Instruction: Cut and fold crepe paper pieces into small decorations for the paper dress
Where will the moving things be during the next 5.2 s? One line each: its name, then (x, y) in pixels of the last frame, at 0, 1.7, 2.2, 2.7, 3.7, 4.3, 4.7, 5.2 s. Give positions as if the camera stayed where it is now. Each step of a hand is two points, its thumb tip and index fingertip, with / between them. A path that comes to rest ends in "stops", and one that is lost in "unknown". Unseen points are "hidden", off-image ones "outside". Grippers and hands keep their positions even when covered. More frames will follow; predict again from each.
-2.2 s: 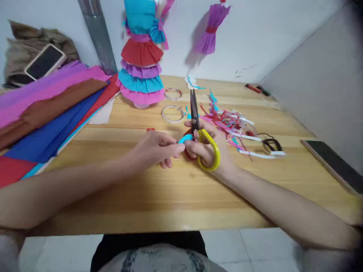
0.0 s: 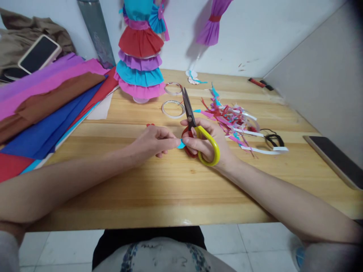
scissors with yellow and red handles: (194, 128) (205, 137) (206, 143) (205, 143) (201, 144) (198, 143) (198, 143) (202, 141)
small turquoise crepe paper piece: (181, 144) (177, 133) (176, 129) (177, 130) stops
left hand: (181, 145)/(174, 149) (174, 134)/(169, 141) (173, 130)/(170, 139) (173, 131)/(170, 140) stops
right hand: (180, 142)/(180, 125) (216, 140)/(189, 143) (204, 153)/(192, 151) (204, 155)/(193, 152) (197, 157)/(199, 155) (192, 155)/(197, 155) (193, 156)/(196, 155) (197, 152)/(185, 147)

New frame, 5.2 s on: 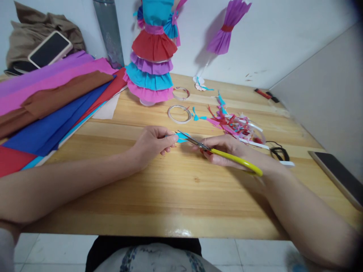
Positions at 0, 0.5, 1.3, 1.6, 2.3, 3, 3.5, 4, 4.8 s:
scissors with yellow and red handles: (209, 150) (209, 149) (203, 134) (203, 134) (199, 139) (197, 136) (196, 137) (195, 139) (202, 146)
small turquoise crepe paper piece: (182, 138) (181, 137) (187, 148) (188, 149) (187, 156) (188, 141) (183, 145) (182, 149) (176, 132)
left hand: (178, 138)/(175, 147) (179, 137)/(175, 146) (185, 150)/(179, 156) (189, 152)/(184, 156) (188, 148)/(180, 156) (185, 141)/(181, 152) (182, 130)/(180, 147) (181, 147)/(177, 153) (177, 130)/(175, 138)
right hand: (204, 161)/(190, 154) (204, 159)/(195, 156) (186, 148)/(189, 135) (187, 148)/(190, 134) (186, 154)/(185, 140) (177, 150)/(184, 133) (181, 151)/(183, 135) (178, 156)/(181, 141) (199, 149)/(188, 149)

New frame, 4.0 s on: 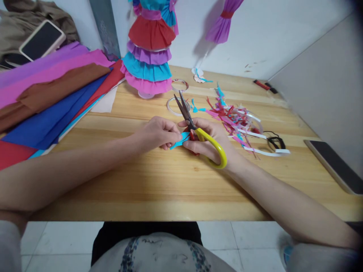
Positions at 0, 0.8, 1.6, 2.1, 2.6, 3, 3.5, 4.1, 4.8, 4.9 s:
scissors with yellow and red handles: (195, 129) (201, 135) (195, 139) stops
small turquoise crepe paper piece: (181, 140) (175, 122) (178, 122) stops
left hand: (181, 138)/(177, 143) (176, 121)/(175, 129) (179, 119)/(177, 131) (180, 120)/(175, 134) (180, 122)/(174, 134) (181, 121)/(175, 134) (182, 120)/(175, 134) (180, 122)/(176, 134) stops
right hand: (177, 146)/(180, 132) (198, 137)/(188, 139) (189, 144)/(182, 144) (188, 146)/(181, 144) (186, 145)/(181, 146) (185, 143)/(181, 145) stops

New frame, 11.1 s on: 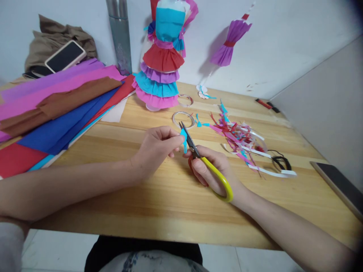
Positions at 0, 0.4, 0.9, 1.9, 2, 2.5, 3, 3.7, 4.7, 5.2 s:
scissors with yellow and red handles: (198, 156) (201, 156) (202, 143) (198, 142) stops
small turquoise crepe paper piece: (184, 139) (184, 138) (185, 139) (188, 149) (189, 149) (190, 150) (191, 152) (190, 158) (190, 160) (188, 150)
left hand: (186, 138)/(180, 148) (185, 137)/(180, 146) (186, 139)/(182, 145) (188, 150)/(183, 154) (188, 150)/(183, 155) (187, 150)/(184, 156) (183, 131)/(184, 150) (192, 157)/(186, 164) (193, 156)/(186, 165) (185, 151)/(182, 160)
right hand: (189, 159)/(186, 161) (194, 161)/(188, 160) (197, 148)/(198, 134) (186, 152)/(192, 153) (186, 154)/(192, 153) (184, 156)/(192, 153) (196, 153)/(192, 158) (194, 157)/(187, 161) (191, 160)/(186, 161) (198, 146)/(192, 141)

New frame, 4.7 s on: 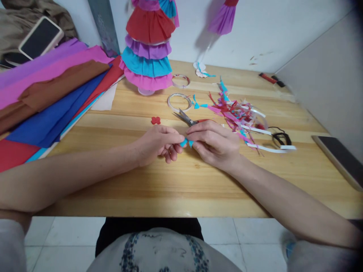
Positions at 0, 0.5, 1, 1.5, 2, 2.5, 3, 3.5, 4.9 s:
scissors with yellow and red handles: (193, 124) (194, 124) (195, 126) (191, 123) (191, 123) (190, 123) (203, 108) (197, 136) (193, 137)
small turquoise crepe paper piece: (186, 143) (184, 133) (178, 126) (185, 132) (186, 134) (182, 130) (175, 117) (168, 106) (179, 116)
left hand: (189, 138)/(181, 148) (181, 134)/(177, 144) (174, 128)/(172, 138) (179, 136)/(178, 144) (179, 139)/(177, 147) (178, 132)/(176, 140) (173, 119)/(171, 129) (166, 108)/(166, 120) (174, 120)/(174, 132)
right hand: (187, 142)/(182, 144) (194, 129)/(188, 124) (203, 134)/(194, 121) (187, 131)/(186, 136) (182, 138)/(192, 144) (198, 133)/(192, 123) (202, 123)/(203, 104) (212, 141)/(200, 150) (196, 150)/(184, 144)

